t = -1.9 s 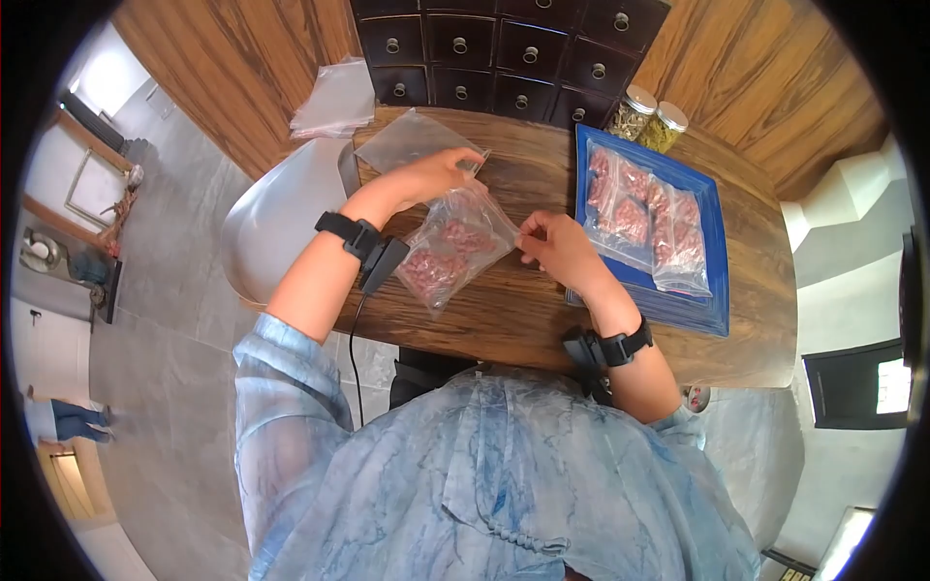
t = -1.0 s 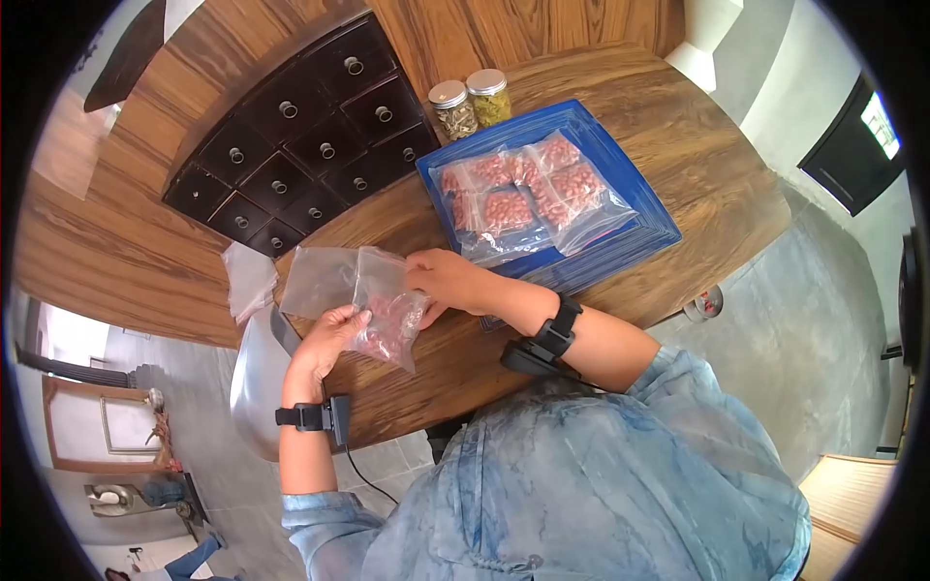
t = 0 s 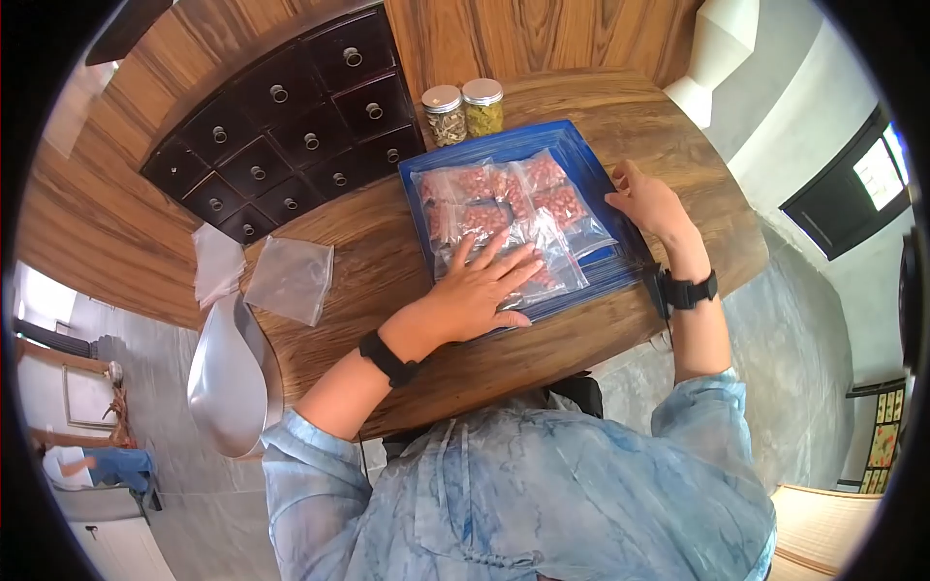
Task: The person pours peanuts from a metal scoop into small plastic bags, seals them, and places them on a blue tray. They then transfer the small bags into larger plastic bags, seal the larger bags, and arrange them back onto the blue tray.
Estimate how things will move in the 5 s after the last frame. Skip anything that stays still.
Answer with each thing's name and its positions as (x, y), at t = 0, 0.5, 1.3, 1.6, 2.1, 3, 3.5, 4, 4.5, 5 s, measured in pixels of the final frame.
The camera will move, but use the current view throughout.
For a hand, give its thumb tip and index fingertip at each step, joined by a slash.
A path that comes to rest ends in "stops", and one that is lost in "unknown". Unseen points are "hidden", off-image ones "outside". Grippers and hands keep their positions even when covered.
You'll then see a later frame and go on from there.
large clear bag of peanut packets: (526, 264) (510, 279) stops
blue square tray: (526, 225) (523, 229) (527, 227) (525, 230) (523, 231) (507, 235) stops
empty clear zip bag: (291, 279) (291, 279) (291, 279) (291, 279) (291, 279) (326, 242) (272, 214) (229, 222) (235, 241) (270, 216)
left hand: (525, 318)/(536, 259) (439, 227)/(410, 224) (447, 237)/(426, 211) (440, 235)/(425, 210) (424, 261)/(402, 228) (368, 275)/(349, 254) (235, 221)/(225, 219) (200, 248)/(204, 235) (214, 245)/(211, 247) (250, 215)/(241, 215)
right hand: (611, 197)/(620, 179) (604, 205)/(595, 189) (622, 211)/(622, 222) (620, 212)/(629, 230) (612, 213)/(633, 228) (611, 195)/(618, 208) (606, 187)/(607, 194) (605, 183)/(604, 187) (602, 181)/(599, 186) (599, 176)/(600, 187)

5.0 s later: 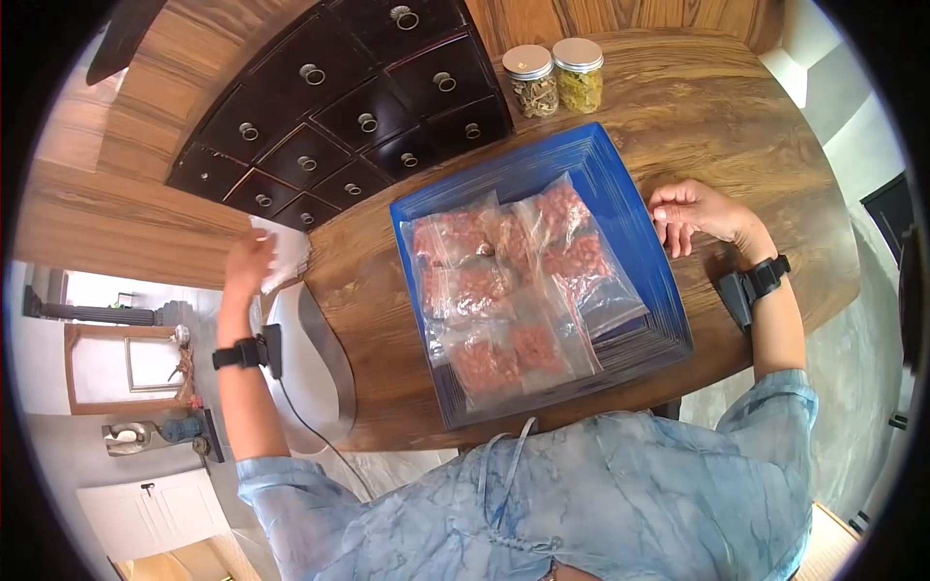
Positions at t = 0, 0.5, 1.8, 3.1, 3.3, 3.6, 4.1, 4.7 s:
large clear bag of peanut packets: (459, 264) (459, 264) (459, 264) (459, 264) (459, 264) (472, 262) (468, 242) (465, 245)
large clear bag of peanut packets: (570, 251) (570, 251) (586, 249) (577, 219) stops
left hand: (274, 247)/(268, 242) (427, 276)/(433, 291) (579, 241)/(545, 184) (518, 186)/(522, 165) (475, 190)/(477, 174) (445, 247)/(439, 227) (444, 207)/(437, 184) (434, 267)/(431, 252)
right hand: (654, 210)/(655, 222) (652, 237)/(637, 236) (650, 235)/(642, 238) (658, 221)/(653, 225) stops

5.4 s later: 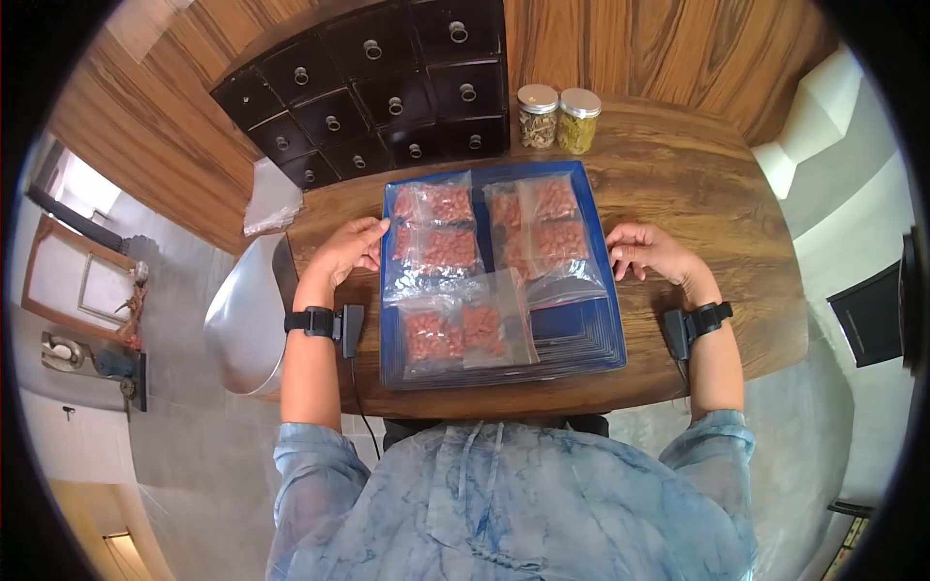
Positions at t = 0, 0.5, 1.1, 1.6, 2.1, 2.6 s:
left hand: (387, 222)/(387, 239) (386, 227)/(382, 239) (382, 223)/(380, 233) (380, 223)/(378, 234) (383, 224)/(381, 234) (382, 238)/(381, 258)
right hand: (614, 251)/(607, 251) (628, 243)/(616, 243) (634, 222)/(614, 220) (633, 218)/(610, 210) (619, 224)/(605, 219) (598, 228)/(600, 243)

